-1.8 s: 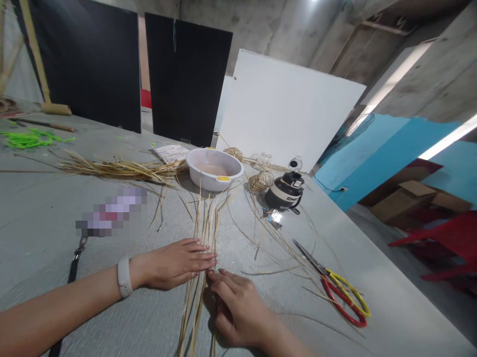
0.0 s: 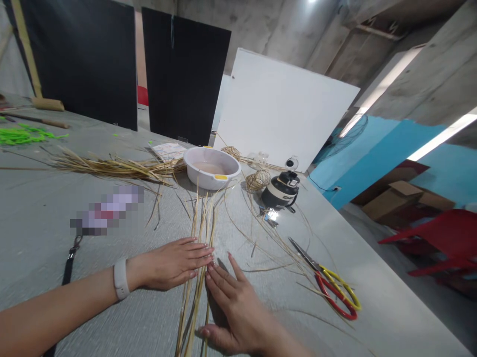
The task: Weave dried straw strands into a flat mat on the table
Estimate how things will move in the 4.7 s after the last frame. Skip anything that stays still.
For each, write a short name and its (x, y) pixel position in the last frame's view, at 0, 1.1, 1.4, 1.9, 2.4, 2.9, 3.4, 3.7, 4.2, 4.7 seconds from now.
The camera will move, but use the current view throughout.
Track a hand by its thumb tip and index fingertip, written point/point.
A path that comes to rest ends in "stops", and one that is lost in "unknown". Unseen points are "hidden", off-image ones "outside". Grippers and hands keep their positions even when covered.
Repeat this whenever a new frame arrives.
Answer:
white plastic basin with yellow handles: (212, 168) (212, 168) (212, 168) (213, 167) (213, 168) (217, 160) (225, 143) (232, 153) (221, 173) (211, 192)
bunch of parallel straw strands: (198, 273) (198, 273) (199, 271) (201, 264) (203, 256) (203, 256) (201, 260) (201, 263) (198, 273) (199, 273)
right hand: (201, 336)/(200, 276) (198, 330)/(199, 276) (222, 274)/(212, 251) (241, 169)/(239, 174) (228, 176)/(225, 179) (231, 166)/(226, 168) (246, 153)/(236, 156) (257, 166)/(244, 169) unknown

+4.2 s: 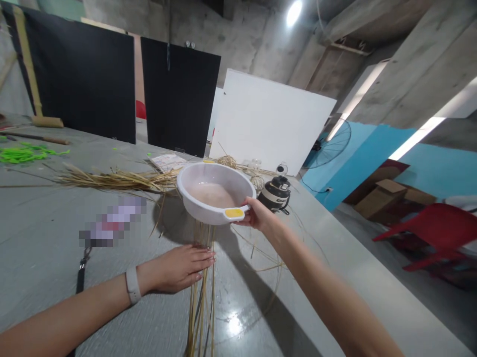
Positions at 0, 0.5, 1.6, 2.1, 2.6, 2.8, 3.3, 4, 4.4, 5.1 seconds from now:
white plastic basin with yellow handles: (219, 181) (210, 198) stops
bunch of parallel straw strands: (202, 276) (203, 275) (202, 284) (201, 287) stops
left hand: (201, 276)/(218, 264) (199, 275)/(216, 264) (193, 251)/(200, 247) (194, 258)/(197, 259) (193, 254)/(197, 253) (196, 251)/(198, 251) (202, 251)/(205, 252) (202, 249)/(208, 244) (202, 249)/(210, 241) (195, 249)/(212, 233)

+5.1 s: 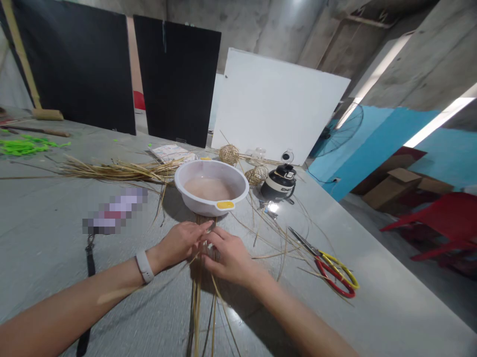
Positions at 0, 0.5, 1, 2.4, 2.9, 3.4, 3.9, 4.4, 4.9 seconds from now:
left hand: (197, 238)/(214, 221) (199, 241)/(204, 240) (200, 238)/(204, 239) (190, 245)/(203, 231) (196, 250)/(200, 234) (196, 249)/(200, 232) (197, 249)/(200, 235) (191, 249)/(200, 242) (190, 249)/(202, 243)
right hand: (204, 253)/(199, 242) (216, 253)/(211, 254) (206, 264)/(202, 263) (206, 263)/(201, 257) (203, 266)/(196, 260) (200, 269)/(196, 261) (203, 270)/(199, 267) (199, 273)/(197, 269) (205, 268)/(199, 265)

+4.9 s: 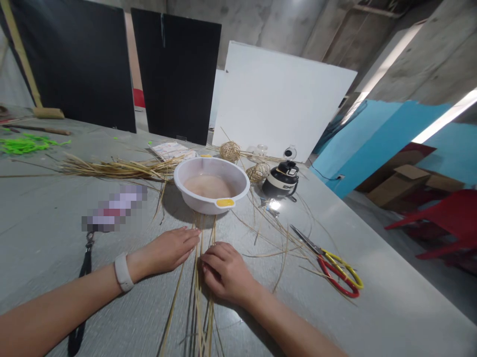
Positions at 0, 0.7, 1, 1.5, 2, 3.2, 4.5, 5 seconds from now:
right hand: (205, 267)/(198, 264) (207, 264)/(200, 258) (207, 263)/(200, 259) (207, 264)/(199, 256) (208, 263)/(198, 256) (207, 269)/(197, 262) (204, 264)/(202, 261) (211, 255)/(210, 258)

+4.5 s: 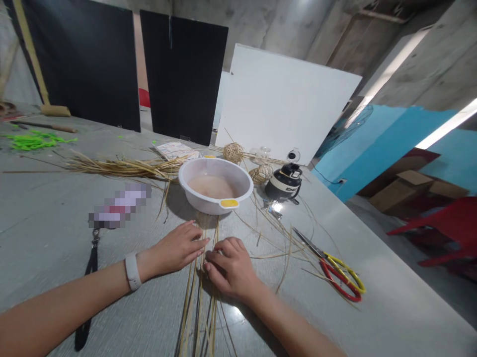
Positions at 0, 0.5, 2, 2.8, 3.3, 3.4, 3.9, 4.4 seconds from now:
right hand: (207, 263)/(206, 261) (215, 255)/(214, 258) (229, 255)/(223, 240) (223, 241)/(222, 234) (217, 234)/(219, 231) (216, 234)/(216, 235) (218, 241)/(218, 240) (216, 246)/(217, 233)

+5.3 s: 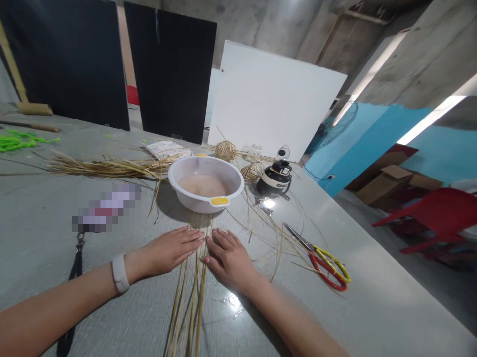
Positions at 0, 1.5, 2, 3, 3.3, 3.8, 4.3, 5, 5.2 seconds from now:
bunch of parallel straw strands: (192, 274) (193, 282) (195, 282) (195, 282) (195, 283) (195, 281) (195, 275) stops
single long straw strand: hidden hidden (257, 230) (282, 213) (293, 200) (311, 195) (322, 173) (277, 209) (264, 230)
left hand: (192, 251)/(206, 244) (195, 285)/(214, 269) (195, 286)/(216, 270) (195, 285)/(216, 270) (196, 285)/(217, 269) (196, 284)/(217, 268) (197, 284)/(215, 267) (198, 280)/(215, 268) (198, 273)/(211, 265)
right hand: (205, 259)/(204, 240) (209, 296)/(209, 285) (256, 229)/(259, 226) (276, 205)/(276, 209) (287, 202)/(288, 205) (306, 188)/(308, 190) (323, 161)/(327, 163) (272, 208)/(275, 214) (263, 230)/(264, 236)

